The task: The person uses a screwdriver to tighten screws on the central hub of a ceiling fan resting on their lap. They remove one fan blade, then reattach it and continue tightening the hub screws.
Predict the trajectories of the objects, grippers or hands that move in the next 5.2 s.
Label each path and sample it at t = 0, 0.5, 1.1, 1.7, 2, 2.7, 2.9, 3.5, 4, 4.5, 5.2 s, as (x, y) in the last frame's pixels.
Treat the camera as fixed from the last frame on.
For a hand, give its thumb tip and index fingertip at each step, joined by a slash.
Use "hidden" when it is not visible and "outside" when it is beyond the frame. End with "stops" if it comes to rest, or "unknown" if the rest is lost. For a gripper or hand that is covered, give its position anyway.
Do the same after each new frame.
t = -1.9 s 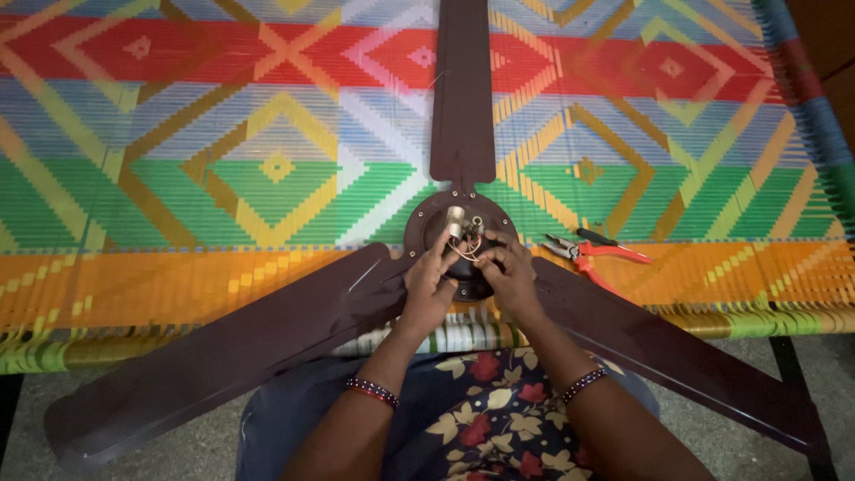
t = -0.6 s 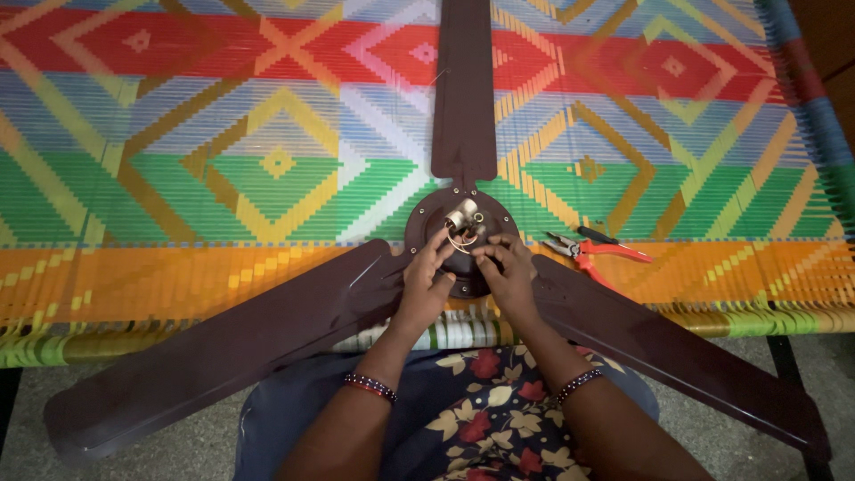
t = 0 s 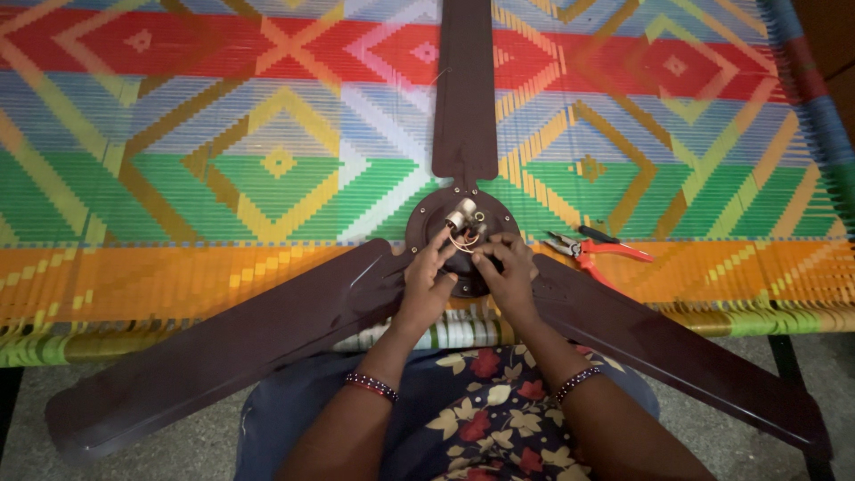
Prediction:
brown three-blade ceiling fan: (462, 242) (460, 241) (459, 243) (457, 259) (455, 258) (459, 282) (457, 296) (455, 294) (454, 290) (458, 286) (470, 291)
left hand: (452, 274)/(446, 228) (450, 277)/(452, 238) (441, 266)/(430, 218) (362, 271)/(359, 264) (357, 262)/(357, 260) (352, 282)/(352, 284) (349, 301)/(351, 302) (369, 480)/(386, 452) (364, 420)/(360, 415) (437, 428)/(446, 402) (438, 374)/(448, 352)
right hand: (475, 258)/(477, 253) (484, 263)/(486, 260) (511, 259)/(519, 239) (517, 267)/(523, 266) (517, 267)/(524, 266) (528, 289)/(532, 297) (524, 300)/(528, 305) (520, 303)/(524, 307) (516, 297)/(519, 298) (525, 298)/(527, 295) (558, 279)/(560, 277)

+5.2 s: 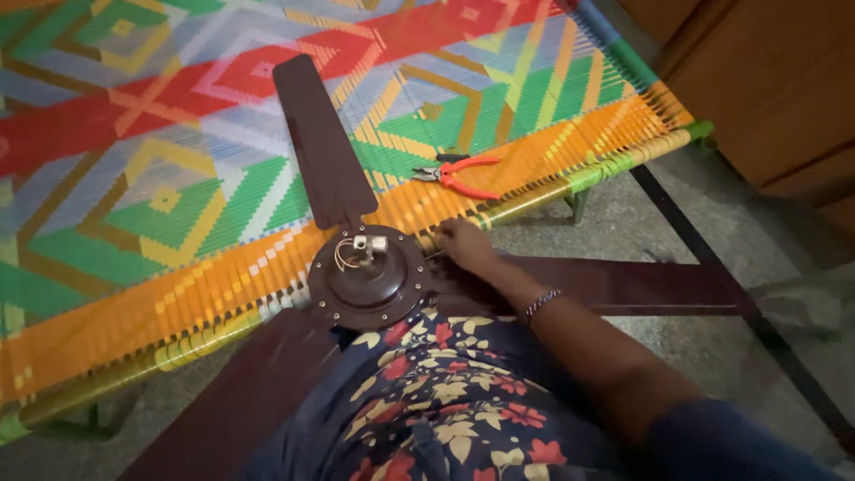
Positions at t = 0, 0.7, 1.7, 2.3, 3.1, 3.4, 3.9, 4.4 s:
brown three-blade ceiling fan: (367, 277) (376, 287) (373, 280) (369, 289) (359, 297) (360, 296) (360, 298) (341, 290)
black-handled screwdriver: (458, 158) (458, 158) (458, 158) (458, 158) (458, 158) (458, 158) (448, 175) (461, 161)
red-handled pliers: (456, 174) (456, 174) (456, 174) (456, 174) (443, 191) (447, 195) (451, 212) (445, 209)
left hand: (323, 359)/(331, 337) (282, 307)/(285, 288) (297, 277)/(291, 297) (299, 285)/(300, 294) (311, 287)/(306, 257) (294, 280)/(286, 261) (293, 281)/(291, 269) (289, 294)/(293, 279)
right hand: (437, 237)/(440, 234) (418, 253)/(417, 247) (419, 250)/(420, 250) (430, 268)/(427, 266) (442, 207)/(443, 173) (445, 205)/(443, 183) (457, 196)/(452, 166) (458, 176)/(461, 165)

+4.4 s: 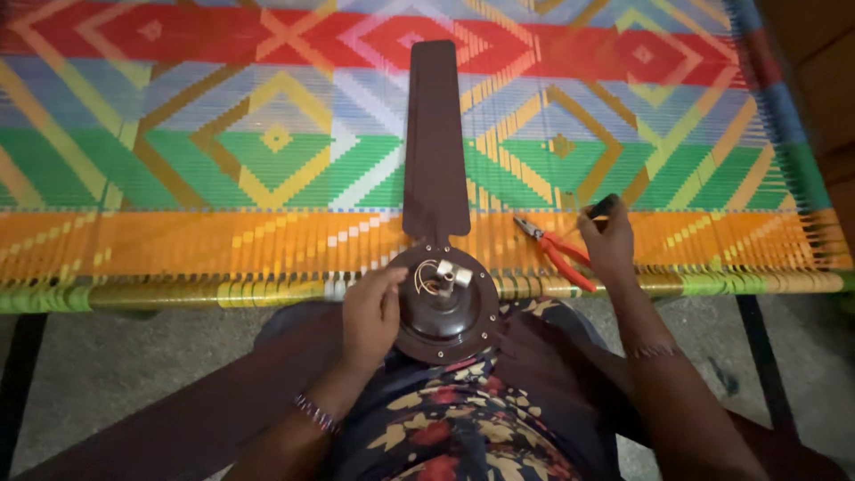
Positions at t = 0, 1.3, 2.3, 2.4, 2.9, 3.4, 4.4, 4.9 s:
black-handled screwdriver: (600, 210) (582, 264) (552, 274) (553, 275) (555, 274) (534, 279) (540, 281) (542, 278)
red-handled pliers: (554, 249) (590, 249) (601, 259) stops
left hand: (390, 288)/(400, 275) (374, 287)/(382, 263) (374, 283)/(376, 259) (375, 285)/(377, 258) (413, 300)/(404, 270) (433, 320)/(409, 267) stops
right hand: (583, 221)/(591, 210) (578, 269)/(595, 271) (541, 280)/(542, 264) (542, 279)/(545, 263) (542, 278)/(558, 251) (532, 277)/(541, 254) (553, 273)/(553, 255) (560, 266)/(564, 249)

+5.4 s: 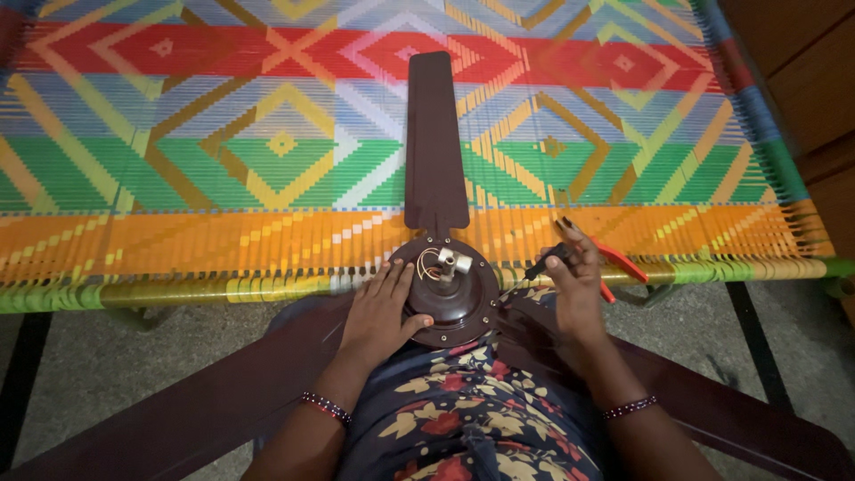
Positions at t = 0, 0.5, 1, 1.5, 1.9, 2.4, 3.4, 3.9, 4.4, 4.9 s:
left hand: (434, 319)/(406, 264) (434, 319)/(408, 264) (434, 319)/(406, 265) (433, 321)/(417, 262) (433, 320)/(414, 265) (431, 320)/(416, 270) (432, 318)/(416, 269) (431, 319)/(414, 268) (428, 314)/(407, 261) (411, 290)/(407, 258)

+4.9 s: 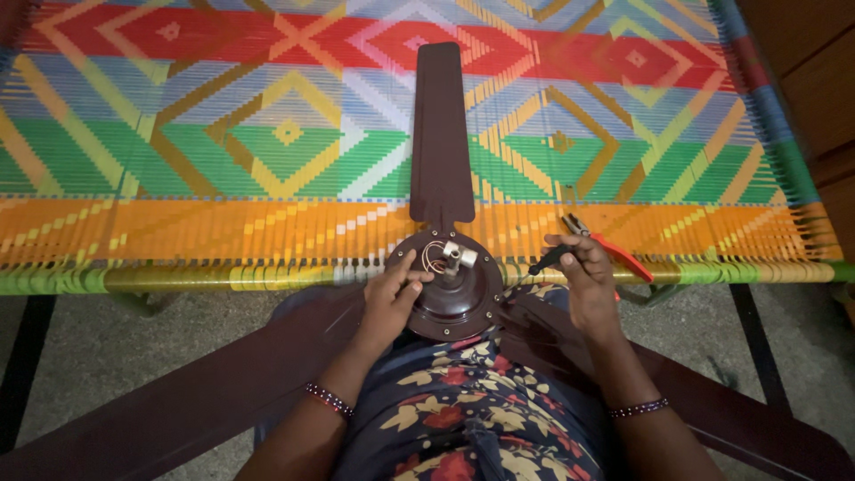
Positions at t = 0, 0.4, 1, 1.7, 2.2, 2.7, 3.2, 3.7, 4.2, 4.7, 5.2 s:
left hand: (418, 283)/(414, 250) (421, 255)/(418, 241) (424, 270)/(426, 251) (428, 284)/(422, 267) (428, 287)/(423, 269) (423, 290)/(423, 269) (431, 291)/(423, 290) (436, 292)/(425, 288) (433, 289)/(424, 286) (411, 263)/(409, 257) (382, 309)/(391, 319)
right hand: (564, 256)/(564, 240) (561, 261)/(566, 244) (561, 260)/(560, 245) (556, 256)/(558, 233) (561, 253)/(558, 232) (556, 258)/(557, 232) stops

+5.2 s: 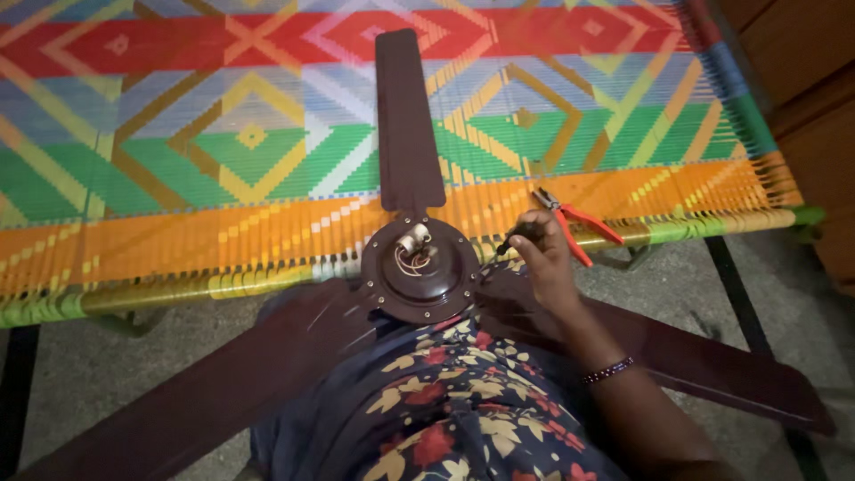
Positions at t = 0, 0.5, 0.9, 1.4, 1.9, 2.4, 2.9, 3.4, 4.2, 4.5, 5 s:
brown three-blade ceiling fan: (419, 270) (419, 270) (419, 270) (419, 270) (415, 271) (408, 269) stops
black-handled screwdriver: (509, 243) (503, 242) (508, 245) (502, 243) (497, 243) (491, 244) (485, 239) (482, 248) (495, 243) (500, 235) (511, 232)
left hand: (344, 302)/(354, 312) (368, 331)/(374, 310) (348, 311)/(365, 310) (360, 333)/(376, 317) (439, 302)/(439, 278) (446, 283)/(455, 268) (442, 282)/(468, 244) (437, 281)/(468, 240) (454, 278)/(458, 248) (455, 282)/(456, 271) (454, 283)/(454, 276)
right hand: (514, 240)/(521, 218) (510, 244)/(510, 223) (515, 242)/(513, 224) (511, 241)/(506, 228) (505, 241)/(507, 220) (497, 244)/(504, 224) (495, 243)/(497, 219) (493, 247)/(495, 228) (511, 235)/(512, 222) (518, 229)/(515, 215) (536, 219)/(541, 206)

